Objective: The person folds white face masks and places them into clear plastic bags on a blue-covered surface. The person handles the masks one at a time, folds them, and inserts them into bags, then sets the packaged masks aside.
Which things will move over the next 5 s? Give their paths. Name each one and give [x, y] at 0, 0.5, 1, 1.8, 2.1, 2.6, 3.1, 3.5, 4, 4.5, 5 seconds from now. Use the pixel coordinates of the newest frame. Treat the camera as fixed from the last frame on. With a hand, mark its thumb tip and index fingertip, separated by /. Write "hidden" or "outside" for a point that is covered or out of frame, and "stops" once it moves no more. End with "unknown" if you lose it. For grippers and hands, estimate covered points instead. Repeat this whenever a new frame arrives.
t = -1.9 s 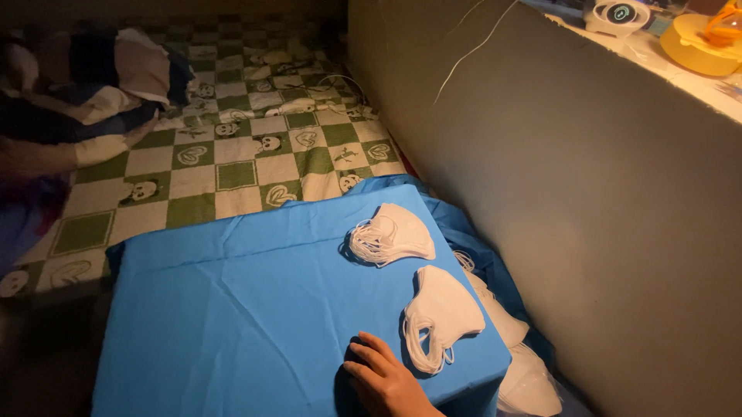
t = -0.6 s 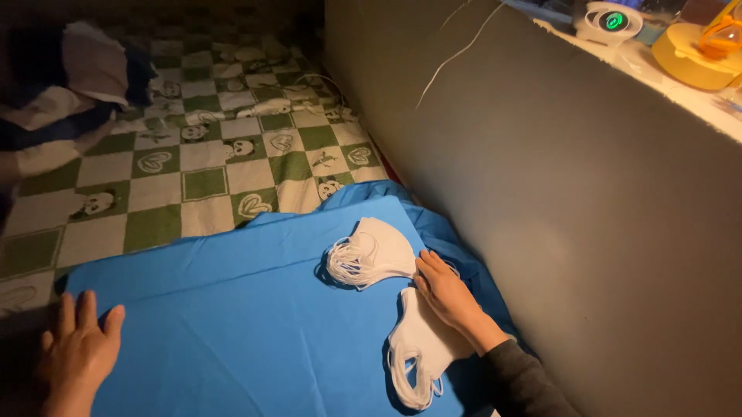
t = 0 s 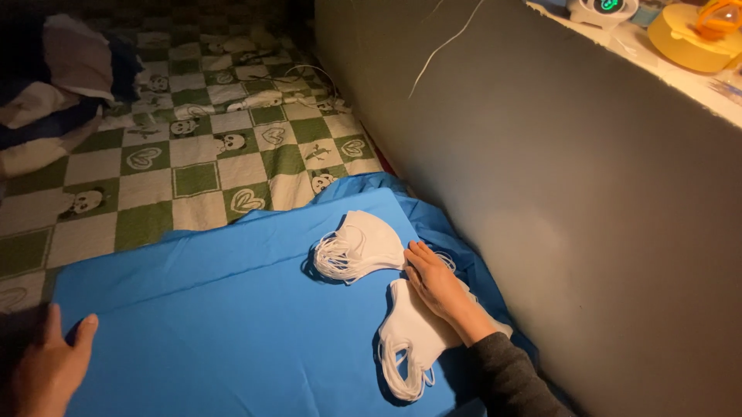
small stack of white face masks: [361, 247] [361, 247] [361, 247] [361, 247] [362, 246] [374, 226] [385, 266] [376, 280] [367, 278] [380, 258] [381, 260]
left hand: [89, 313]/[48, 307] outside/[110, 399] outside/[288, 412] [318, 397]/[313, 367] [391, 272]/[393, 246] [355, 234]/[360, 233] [360, 276]/[362, 266] [361, 297]/[359, 274] [346, 294]/[337, 280] [356, 273]/[337, 266] [318, 409]/[316, 383]
right hand: [407, 270]/[404, 250] [453, 328]/[454, 301] [436, 337]/[447, 298] [435, 334]/[444, 298] [438, 344]/[444, 299] [440, 341]/[447, 299] [425, 312]/[448, 262] [378, 297]/[394, 244] [395, 281]/[394, 240] [404, 251]/[410, 213] [440, 321]/[446, 282]

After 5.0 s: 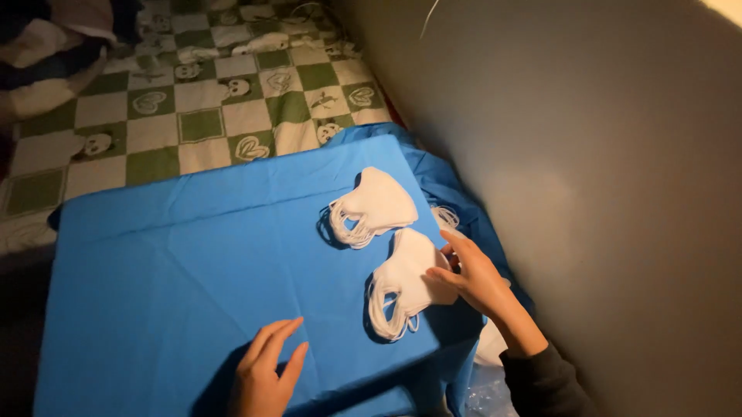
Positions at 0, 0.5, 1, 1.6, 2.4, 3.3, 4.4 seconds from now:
stack of white face masks: [410, 279] [410, 279] [412, 281] [425, 293] [409, 281] [415, 284] [415, 284]
bundle of white face masks: [488, 282] [488, 282] [488, 282] [488, 282] [488, 282] [473, 277] [539, 293]
left hand: [302, 343]/[301, 320] [309, 356]/[310, 335] [406, 289]/[379, 251] [403, 317]/[403, 279] [372, 312]/[361, 281] [341, 314]/[349, 299] [342, 315]/[349, 300]
right hand: [429, 270]/[439, 233] [505, 278]/[511, 264] [429, 286]/[444, 249] [451, 296]/[450, 276] [439, 286]/[449, 251] [489, 277]/[519, 277] [560, 297]/[569, 290]

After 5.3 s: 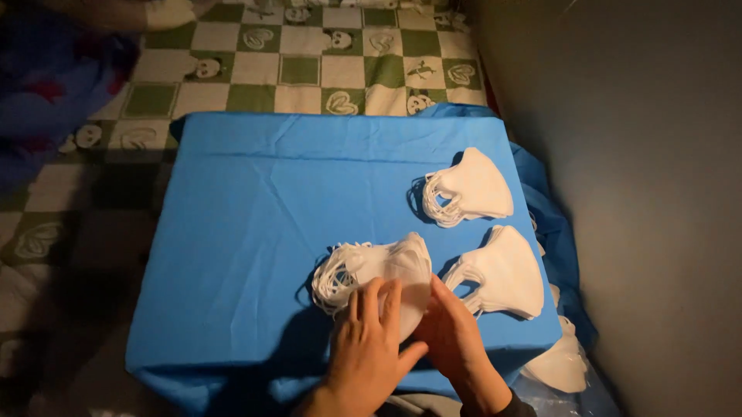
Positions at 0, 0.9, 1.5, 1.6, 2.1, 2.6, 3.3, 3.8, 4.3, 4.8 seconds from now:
bundle of white face masks: [380, 278] [387, 280] [390, 280] [390, 280] [391, 281] [388, 278] [384, 275] [389, 276] [390, 278] [401, 312]
left hand: [423, 346]/[397, 284] [413, 337]/[391, 282] [391, 319]/[372, 307] [391, 319]/[370, 309] [395, 320]/[368, 313] [402, 318]/[382, 295] [378, 307]/[359, 313] [399, 318]/[388, 284] [426, 353]/[407, 291] [402, 329]/[387, 269]
right hand: [431, 279]/[398, 271] [417, 304]/[402, 283] [423, 300]/[401, 280] [423, 300]/[401, 280] [420, 298]/[400, 278] [424, 293]/[400, 279] [419, 299]/[400, 274] [420, 296]/[402, 282] [416, 307]/[406, 287] [424, 330]/[419, 293]

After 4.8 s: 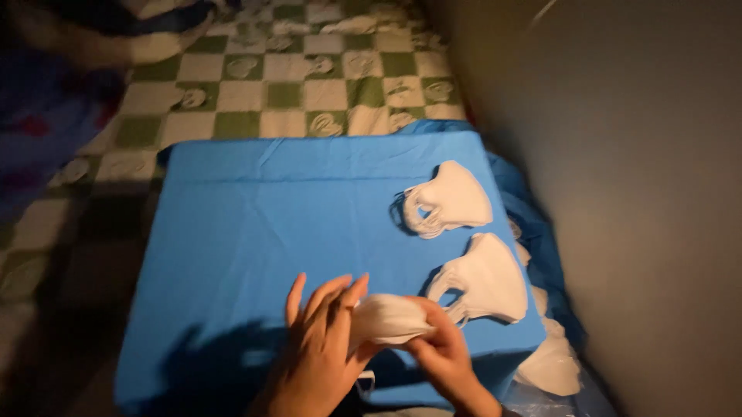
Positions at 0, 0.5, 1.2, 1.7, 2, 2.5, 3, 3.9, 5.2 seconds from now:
bundle of white face masks: [385, 321] [379, 319] [444, 203] [446, 194] [445, 194] [451, 192] stops
thick bundle of white face masks: [552, 364] [552, 364] [552, 364] [552, 364] [552, 364] [552, 364] [552, 364] [538, 345] [544, 350]
left hand: [386, 337]/[366, 280] [384, 337]/[373, 283] [407, 215]/[399, 194] [387, 245]/[379, 220] [370, 267]/[371, 246] [376, 273]/[384, 257] [375, 270]/[383, 256] [381, 267]/[389, 255] [381, 270]/[390, 255]
right hand: [408, 337]/[401, 301] [388, 333]/[396, 285] [476, 201]/[488, 169] [476, 192]/[485, 181] [479, 192]/[487, 199] [563, 294]/[564, 291] [525, 300]/[551, 294] [549, 299]/[562, 302] [587, 412]/[593, 393]

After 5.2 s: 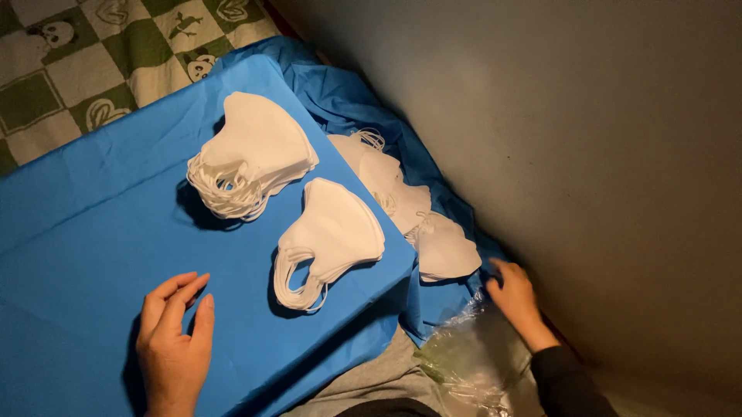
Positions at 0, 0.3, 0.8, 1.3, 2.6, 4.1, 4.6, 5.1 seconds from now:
thick bundle of white face masks: [444, 247] [444, 246] [454, 241] [512, 239] outside outside outside [209, 402]
left hand: [204, 298]/[205, 276] [203, 299]/[204, 277] [203, 302]/[204, 281] [202, 321]/[185, 287] outside outside outside [231, 403]/[191, 325]
right hand: [492, 282]/[493, 262] [454, 259]/[457, 261] [460, 239]/[459, 234] [528, 273]/[524, 250] outside/[171, 315] outside/[156, 389] outside/[161, 394] [328, 325]/[326, 294]

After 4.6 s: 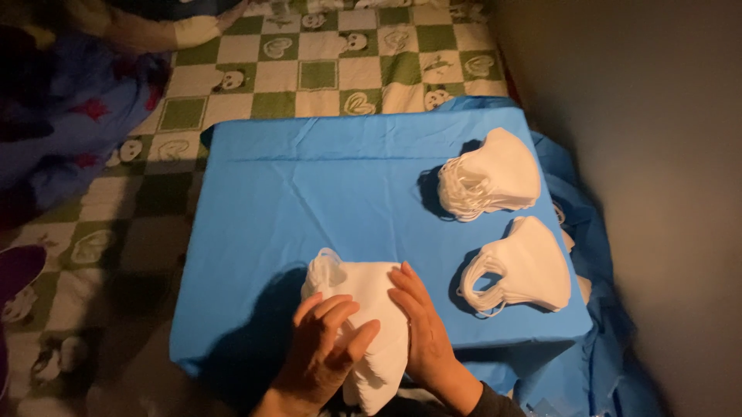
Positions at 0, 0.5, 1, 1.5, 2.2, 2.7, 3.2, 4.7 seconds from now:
thick bundle of white face masks: [363, 326] [492, 303] [556, 262] [545, 276] stops
single white face mask: hidden hidden hidden [540, 234] [545, 242] [380, 292] [365, 262] [368, 262]
left hand: [358, 323]/[374, 325] [430, 329]/[416, 262] [439, 282]/[426, 236] [348, 292]/[351, 273] [352, 294]/[359, 280] [354, 306]/[343, 257] [310, 266]/[313, 256] [312, 273]/[314, 265]
right hand: [388, 324]/[393, 292] [511, 323]/[506, 302] [571, 262]/[581, 242] [551, 254]/[569, 239] [595, 260]/[585, 263] [430, 301]/[425, 267] [404, 273]/[389, 254] [564, 258]/[586, 238]

